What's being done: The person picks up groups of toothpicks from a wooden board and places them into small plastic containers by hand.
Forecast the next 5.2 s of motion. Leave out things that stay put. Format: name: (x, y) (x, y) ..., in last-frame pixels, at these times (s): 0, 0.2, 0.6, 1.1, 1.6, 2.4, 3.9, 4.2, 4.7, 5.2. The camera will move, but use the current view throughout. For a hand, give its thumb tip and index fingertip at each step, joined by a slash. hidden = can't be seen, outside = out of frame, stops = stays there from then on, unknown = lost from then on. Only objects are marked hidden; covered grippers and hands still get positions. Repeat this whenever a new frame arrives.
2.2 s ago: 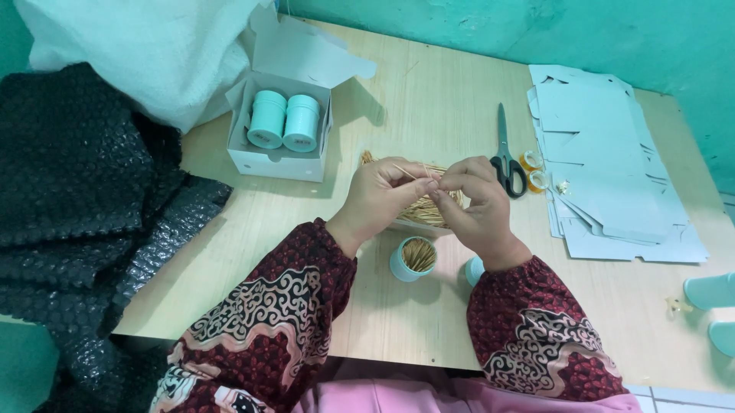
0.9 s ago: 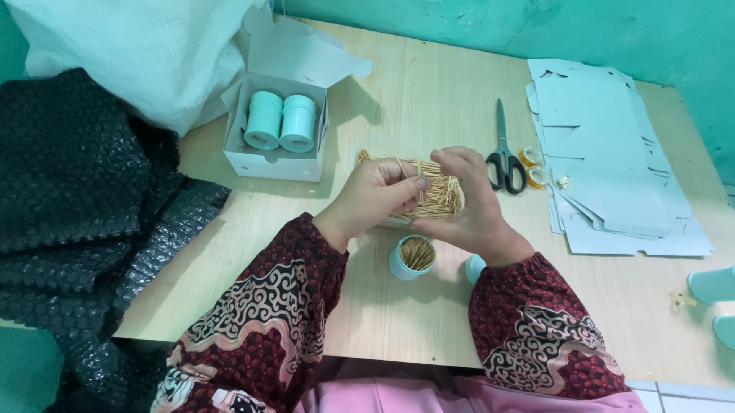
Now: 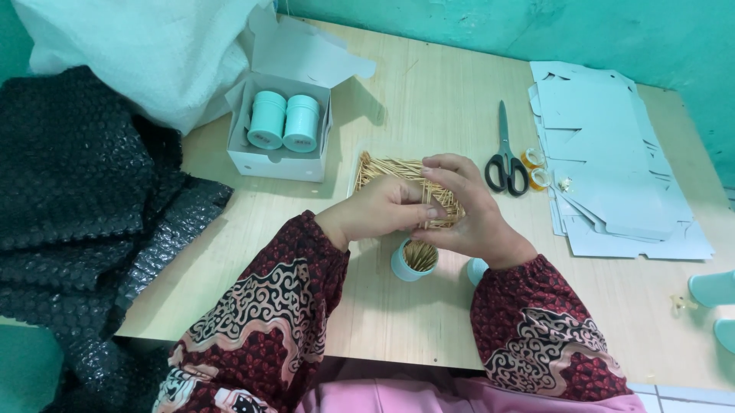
small bunch of toothpicks: (427, 203) (428, 204) (428, 195) (420, 174) (422, 173) (436, 173) (433, 191) (447, 194) (442, 214) (431, 244)
left hand: (437, 213)/(435, 223) (437, 213)/(438, 217) (430, 193)/(437, 192) (423, 167)/(430, 167) (425, 166)/(432, 162) (430, 173)/(439, 166) (434, 191)/(439, 192) (435, 198)/(441, 200) (447, 217)/(456, 209) (406, 233)/(437, 235)
right hand: (408, 233)/(423, 169) (407, 233)/(424, 172) (416, 240)/(437, 158) (423, 201)/(419, 196) (414, 210)/(419, 204) (437, 186)/(439, 178) (423, 224)/(442, 161) (459, 185)/(454, 173) (450, 203)/(450, 201) (438, 228)/(439, 227)

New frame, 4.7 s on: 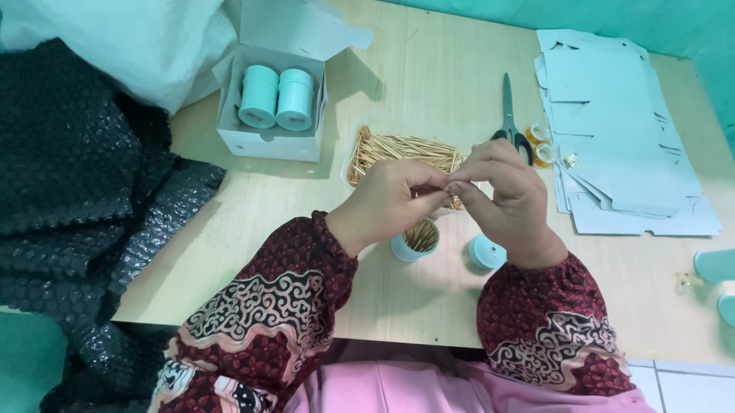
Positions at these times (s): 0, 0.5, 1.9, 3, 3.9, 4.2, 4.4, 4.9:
small bunch of toothpicks: (443, 193) (431, 224) (417, 234) (419, 232) (420, 233) (419, 235) hidden hidden
left hand: (448, 195)/(457, 187) (406, 213)/(438, 214) (392, 216)/(416, 230) (395, 223)/(425, 223) (399, 219)/(418, 229) (398, 222)/(416, 232) (404, 211)/(420, 217) (392, 175)/(391, 165)
right hand: (451, 180)/(452, 178) (439, 207)/(439, 206) (421, 225)/(422, 224) (463, 211)/(433, 220) (452, 212)/(424, 221) (445, 214)/(421, 226) (454, 207)/(425, 217) (442, 173)/(440, 167)

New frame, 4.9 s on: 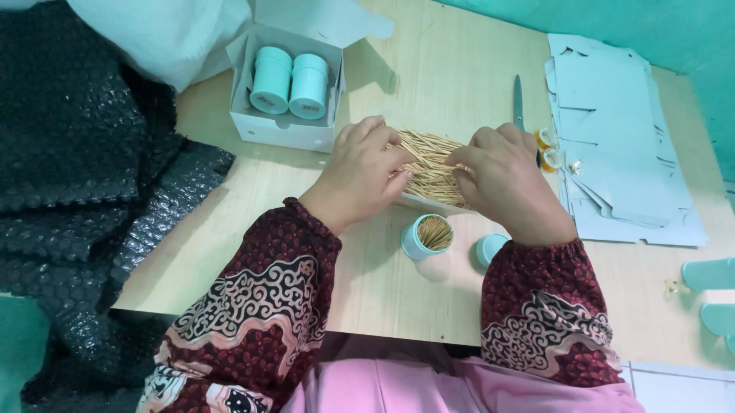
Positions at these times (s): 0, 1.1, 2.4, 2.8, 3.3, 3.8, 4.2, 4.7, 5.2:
small bunch of toothpicks: hidden (435, 162) (447, 163) (451, 175) (450, 177) (449, 175) (453, 176) (461, 184) (462, 217)
left hand: (408, 172)/(407, 161) (409, 164)/(418, 163) (441, 162)/(447, 161) (444, 174)/(452, 172) (445, 174)/(453, 172) (447, 176)/(453, 172) (449, 177)/(456, 173) (458, 188)/(470, 185) (436, 209)/(463, 212)
right hand: (459, 173)/(456, 166) (454, 160)/(451, 161) (436, 186)/(469, 138) (424, 205)/(468, 130) (422, 206)/(463, 140) (423, 202)/(458, 147) (470, 176)/(477, 142) (466, 174)/(469, 171) (475, 202)/(482, 206)

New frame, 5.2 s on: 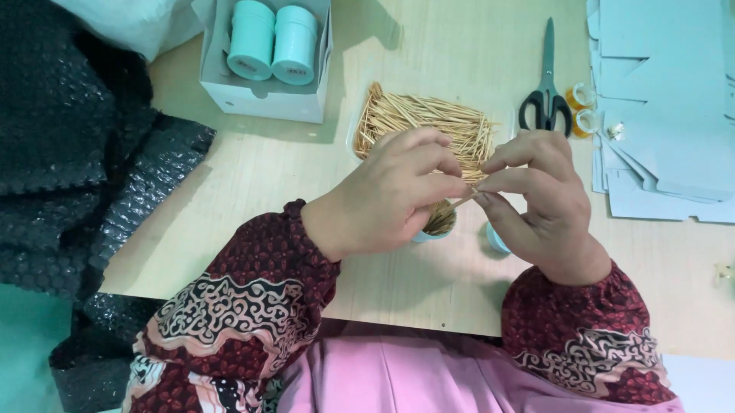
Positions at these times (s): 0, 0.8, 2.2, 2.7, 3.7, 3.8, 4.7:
small bunch of toothpicks: (462, 201) (436, 210) (434, 212) (434, 211) hidden hidden hidden
left hand: (433, 191)/(463, 196) (406, 203)/(431, 213) (399, 192)/(433, 200) (404, 195)/(424, 208) (395, 143)/(417, 141) (395, 146)/(416, 142) (476, 148)/(481, 142)
right hand: (478, 184)/(485, 189) (442, 199)/(450, 204) (477, 187)/(447, 203) (464, 189)/(446, 204) (446, 157)/(447, 147) (440, 156)/(444, 148) (462, 145)/(473, 149)

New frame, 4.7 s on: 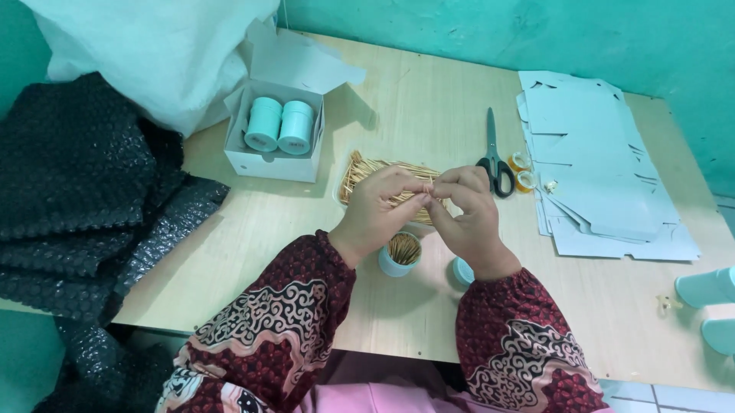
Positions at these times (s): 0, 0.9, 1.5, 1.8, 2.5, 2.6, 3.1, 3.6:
small bunch of toothpicks: (428, 190) (408, 181) (419, 191) (422, 194) (432, 198) (434, 202) (419, 227) (410, 234)
left hand: (429, 195)/(432, 190) (410, 176)/(413, 176) (420, 189)/(423, 185) (420, 193)/(421, 191) (425, 209)/(436, 202) (429, 215)/(438, 207) (411, 229)/(427, 228) (388, 235)/(407, 245)
right hand: (421, 195)/(429, 197) (406, 214)/(414, 201) (411, 210)/(419, 203) (429, 203)/(431, 189) (447, 194)/(439, 185) (443, 199)/(436, 192) (426, 213)/(429, 215) (418, 230)/(419, 232)

